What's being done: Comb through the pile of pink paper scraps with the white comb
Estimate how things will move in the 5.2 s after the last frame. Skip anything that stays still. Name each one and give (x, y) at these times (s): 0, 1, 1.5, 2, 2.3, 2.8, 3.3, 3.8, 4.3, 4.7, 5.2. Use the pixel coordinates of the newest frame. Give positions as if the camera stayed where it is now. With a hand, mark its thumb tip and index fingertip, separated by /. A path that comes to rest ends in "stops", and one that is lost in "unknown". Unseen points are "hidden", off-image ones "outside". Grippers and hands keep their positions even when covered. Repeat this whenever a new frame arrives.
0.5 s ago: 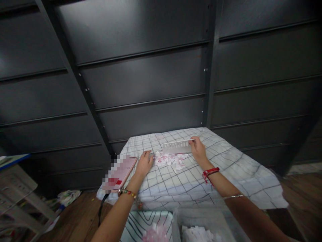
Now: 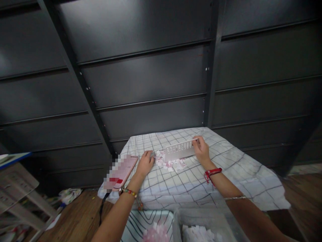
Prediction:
white plastic comb: (180, 151) (192, 157) (195, 159) (200, 161) (201, 161) (202, 165) (200, 161) (198, 161) (199, 160) (199, 162) (202, 166)
left hand: (152, 157)/(154, 152) (152, 158)/(155, 153) (153, 159)/(157, 154) (155, 160)/(159, 155) stops
right hand: (193, 141)/(193, 141) (204, 145)/(204, 145) (209, 146)/(208, 147) (217, 150)/(216, 150) (217, 150)/(217, 151) (219, 152)/(218, 154) (216, 151)/(216, 152) (213, 152)/(213, 152) (216, 153)/(215, 154) (215, 155)/(215, 155) (218, 157)/(217, 158)

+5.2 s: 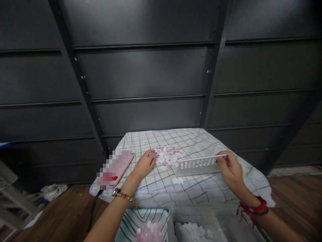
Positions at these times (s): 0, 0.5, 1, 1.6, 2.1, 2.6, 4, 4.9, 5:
white plastic comb: (200, 165) (176, 161) (184, 163) (188, 165) (195, 162) (200, 164) (203, 175) (210, 163) (211, 161)
left hand: (153, 159)/(158, 154) (152, 159)/(157, 154) (152, 159)/(157, 154) (151, 159)/(157, 154) (152, 159)/(157, 154) (152, 159)/(157, 154) (159, 164)/(164, 160) stops
right hand: (217, 157)/(216, 158) (193, 154)/(191, 156) (201, 156)/(199, 156) (205, 156)/(205, 156) (212, 154)/(211, 154) (219, 156)/(218, 156) (218, 160)/(217, 163) (229, 155)/(229, 156) (229, 155)/(229, 155)

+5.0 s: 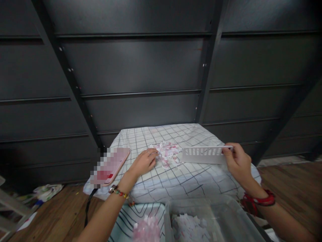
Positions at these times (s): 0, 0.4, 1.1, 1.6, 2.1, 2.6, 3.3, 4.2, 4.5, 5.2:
white plastic comb: (206, 155) (199, 155) (197, 156) (214, 161) (215, 162) (214, 158) (209, 162) (185, 154) (187, 155) (190, 156)
right hand: (224, 148)/(224, 148) (216, 147)/(216, 147) (214, 148)/(213, 148) (233, 153)/(233, 154) (235, 154)/(234, 154) (234, 150)/(233, 151) (228, 153)/(228, 156) (202, 147)/(200, 147) (203, 146)/(202, 147) (206, 148)/(206, 149)

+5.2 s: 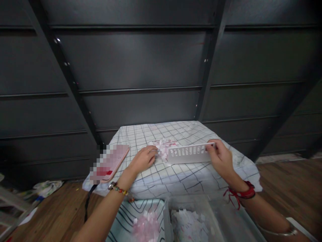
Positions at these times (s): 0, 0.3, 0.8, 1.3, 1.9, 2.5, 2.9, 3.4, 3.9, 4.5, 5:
white plastic comb: (190, 153) (191, 155) (195, 160) (201, 161) (201, 151) (186, 153) (188, 152) (196, 157) (197, 158) (203, 161) (202, 163)
right hand: (206, 145)/(206, 145) (208, 146)/(208, 147) (213, 150)/(212, 152) (220, 151)/(219, 152) (220, 145)/(219, 146) (202, 145)/(201, 146) (204, 145)/(204, 145) (213, 148)/(212, 149) (215, 150)/(214, 151) (222, 153)/(222, 154) (221, 153)/(221, 154)

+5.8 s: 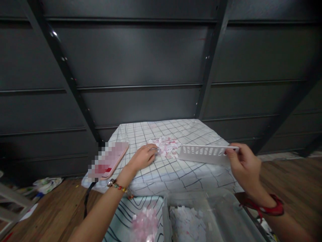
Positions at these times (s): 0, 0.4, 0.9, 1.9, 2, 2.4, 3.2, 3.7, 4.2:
white plastic comb: (207, 155) (208, 152) (208, 151) (216, 157) (211, 155) (212, 155) (204, 153) (195, 149) (195, 150)
right hand: (227, 149)/(227, 149) (228, 149)/(227, 149) (225, 145)/(225, 145) (237, 146)/(235, 149) (232, 146)/(231, 148) (233, 145)/(232, 148) (222, 145)/(221, 148) (212, 142)/(211, 143) (212, 143)/(212, 145)

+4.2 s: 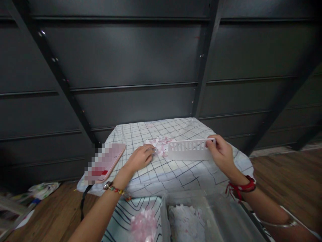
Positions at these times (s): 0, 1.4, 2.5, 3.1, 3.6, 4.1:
white plastic comb: (191, 149) (199, 151) stops
right hand: (207, 141)/(207, 143) (216, 141)/(216, 144) (219, 140)/(219, 143) (216, 142)/(216, 145) stops

